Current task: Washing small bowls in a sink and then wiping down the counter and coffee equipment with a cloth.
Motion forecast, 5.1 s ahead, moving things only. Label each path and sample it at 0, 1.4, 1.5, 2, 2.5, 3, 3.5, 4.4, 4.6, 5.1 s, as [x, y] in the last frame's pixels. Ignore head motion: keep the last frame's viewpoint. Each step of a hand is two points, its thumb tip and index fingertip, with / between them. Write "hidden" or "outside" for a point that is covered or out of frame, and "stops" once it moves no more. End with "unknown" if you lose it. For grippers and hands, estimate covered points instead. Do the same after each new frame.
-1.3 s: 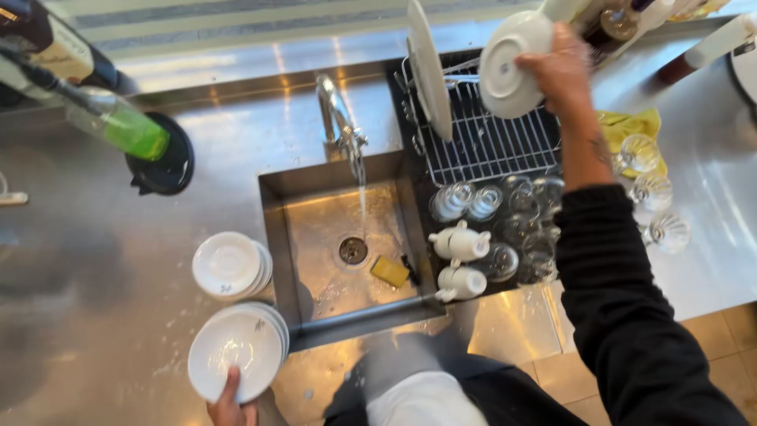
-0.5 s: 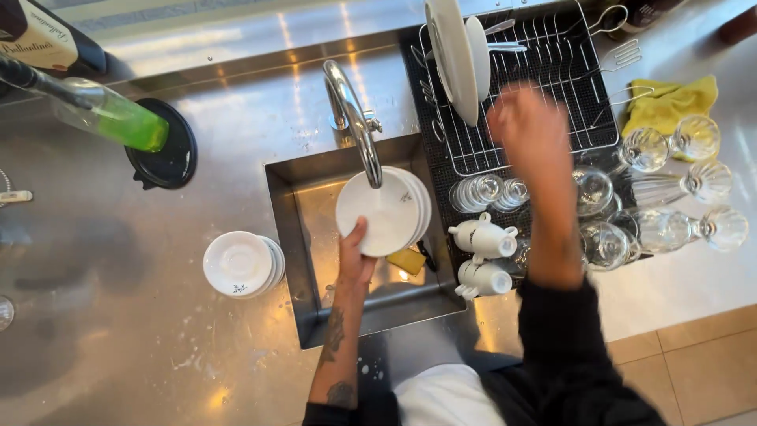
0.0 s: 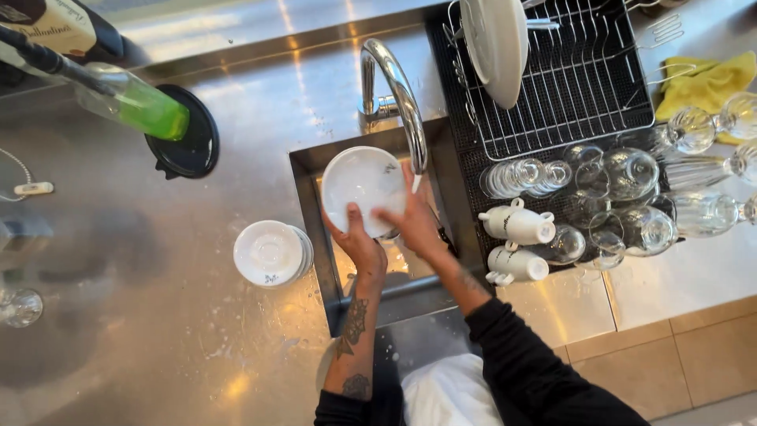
stack of larger white saucers: [364, 192] [377, 211] [378, 213] [368, 236] [386, 216] [384, 215] [390, 228] [394, 211] [407, 204] [399, 213]
left hand: [353, 205]/[338, 195] [364, 210]/[361, 199] [359, 207]/[363, 200] [350, 225]/[349, 220] [351, 212]/[370, 204] [361, 212]/[366, 201] [362, 220]/[366, 214] [369, 211]/[372, 199] [389, 205]/[390, 192] [374, 213]/[382, 205]
right hand: [377, 207]/[402, 164] [380, 221]/[393, 171] [379, 208]/[397, 174] [426, 153]/[428, 142] [411, 173]/[405, 154] [384, 201]/[389, 172] [406, 168]/[403, 153] [412, 172]/[407, 167] [427, 162]/[419, 168] [404, 193]/[407, 176]

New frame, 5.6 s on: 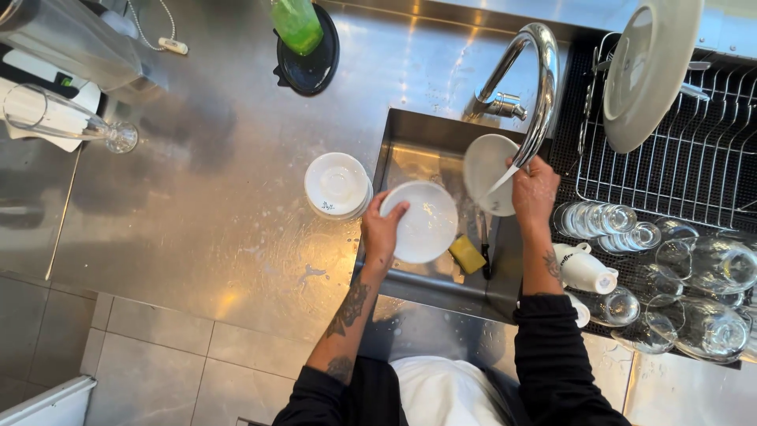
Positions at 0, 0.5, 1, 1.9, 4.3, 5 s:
stack of larger white saucers: [419, 221] [465, 180] [455, 182] [424, 213] outside [753, 76]
tall stack of small white saucers: [336, 183] [336, 183] [336, 183] [336, 183] [336, 183] [361, 174]
left hand: [409, 205]/[398, 194] [433, 175]/[433, 166] [440, 184]/[430, 163] [413, 224]/[392, 181] [305, 178]/[295, 181] [323, 182]/[317, 182]
right hand: [513, 159]/[512, 147] [503, 154]/[502, 149] [490, 146]/[473, 151] [441, 224]/[451, 184] outside [705, 65]/outside

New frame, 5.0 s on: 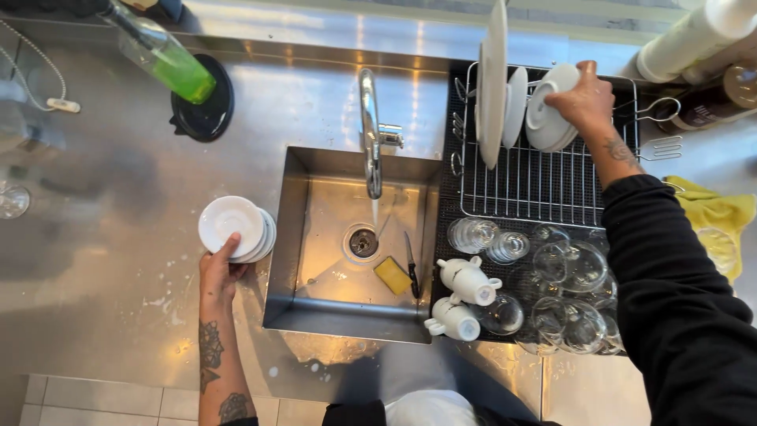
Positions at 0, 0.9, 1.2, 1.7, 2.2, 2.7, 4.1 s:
stack of larger white saucers: [552, 109] [475, 136] stops
tall stack of small white saucers: [232, 227] [196, 251] [286, 245] [307, 235] [329, 243] [301, 234] [286, 222]
left hand: [235, 235]/[232, 236] [262, 239]/[232, 224] [328, 239]/[326, 217] [334, 228]/[342, 219] [338, 225]/[351, 224] [321, 221]/[323, 217] [325, 224]/[321, 216]
right hand: [542, 99]/[579, 64] [395, 267]/[396, 260] [347, 219]/[352, 210] [361, 224]/[363, 204] [364, 231]/[371, 217] [341, 223]/[360, 222] [332, 217]/[343, 201]

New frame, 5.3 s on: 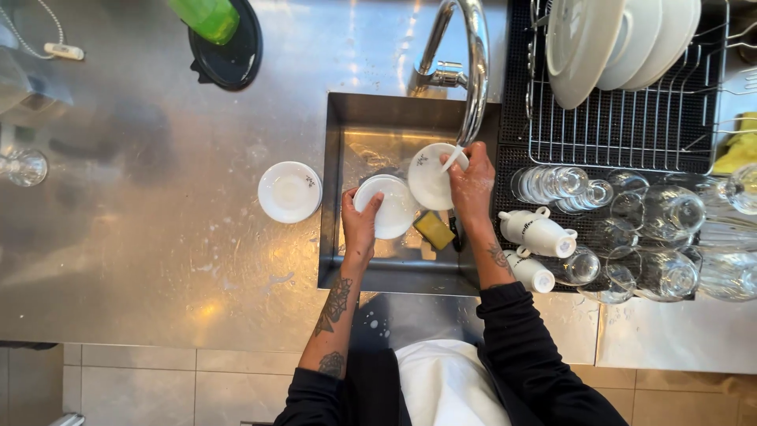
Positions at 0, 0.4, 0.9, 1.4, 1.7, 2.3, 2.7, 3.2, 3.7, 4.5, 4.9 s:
tall stack of small white saucers: [386, 206] [409, 191] [412, 201] [409, 198] [393, 207] [426, 187] [432, 188] [434, 196] [434, 197] [416, 186] [418, 187]
left hand: [380, 193]/[365, 186] [407, 190]/[387, 180] [408, 199]/[384, 181] [392, 190]/[371, 182] [387, 194]/[369, 186] [417, 174]/[408, 161] [422, 175]/[411, 162] [436, 191]/[417, 167] [435, 192]/[417, 168] [385, 177]/[391, 170] [404, 179]/[392, 171]
right hand: [444, 155]/[462, 157] [423, 166]/[434, 166] [429, 185]/[436, 174] [452, 181]/[457, 179] [472, 170]/[481, 163] [458, 148]/[461, 162] [461, 153]/[457, 160] [432, 170]/[428, 157] [431, 172]/[425, 161] [455, 149]/[456, 138] [478, 148]/[483, 139]

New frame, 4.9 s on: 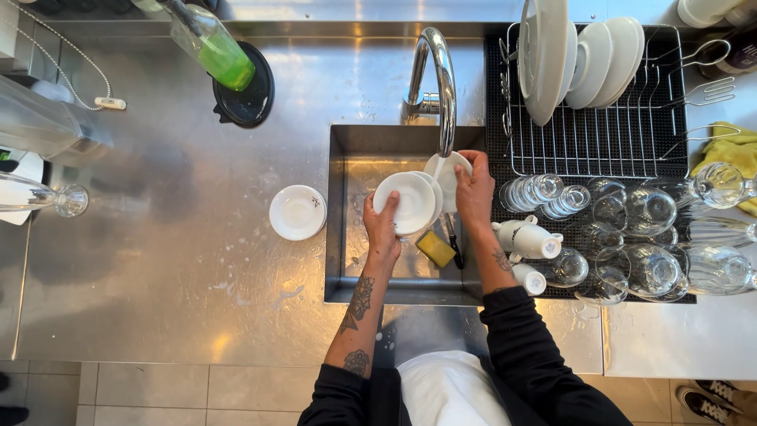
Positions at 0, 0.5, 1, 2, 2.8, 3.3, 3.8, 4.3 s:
tall stack of small white saucers: [408, 202] [416, 201] [416, 201] [420, 207] [419, 210] [417, 220] [407, 209] [395, 226]
left hand: [395, 195]/[383, 191] [409, 192]/[399, 186] [417, 198]/[401, 186] [394, 196]/[395, 189] [401, 194]/[410, 190] [398, 201]/[401, 196] [399, 205]/[389, 195] [388, 218]/[382, 206]
right hand: [460, 164]/[464, 157] [441, 174]/[435, 164] [444, 164]/[424, 174] [452, 170]/[450, 165] [429, 190]/[426, 184] [477, 161]/[473, 157] [429, 181]/[416, 183] [442, 173]/[441, 167]

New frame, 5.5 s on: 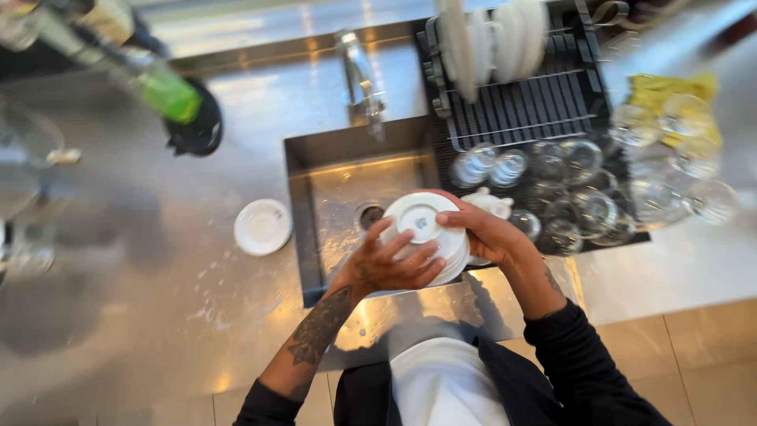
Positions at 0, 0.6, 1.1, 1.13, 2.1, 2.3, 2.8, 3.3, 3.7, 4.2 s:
tall stack of small white saucers: [426, 234] [646, 18] [588, 47] [588, 47] [486, 41] stops
short stack of small white saucers: [263, 227] [263, 252] [279, 240] [290, 235] [366, 193] [365, 197] [331, 180] [333, 201] [327, 181] [334, 183]
chrome faucet handle: [377, 104] [377, 104] [377, 104] [377, 104] [360, 114] [354, 118] [347, 114] stops
left hand: [435, 258]/[445, 260] [257, 257]/[226, 274] [279, 251]/[253, 246] [286, 248]/[260, 239] [367, 186]/[367, 186] [365, 189]/[366, 187] [325, 186]/[333, 179] [331, 201]/[335, 200] [330, 190]/[322, 180] [355, 217]/[357, 208]
right hand: [444, 212]/[424, 199] [618, 33]/outside [568, 57]/[588, 25] [567, 58]/[588, 26] [368, 131]/[376, 130] [363, 138]/[371, 140] [350, 176]/[347, 173] [362, 157]/[362, 146] [342, 165]/[354, 166] [346, 173]/[345, 174]

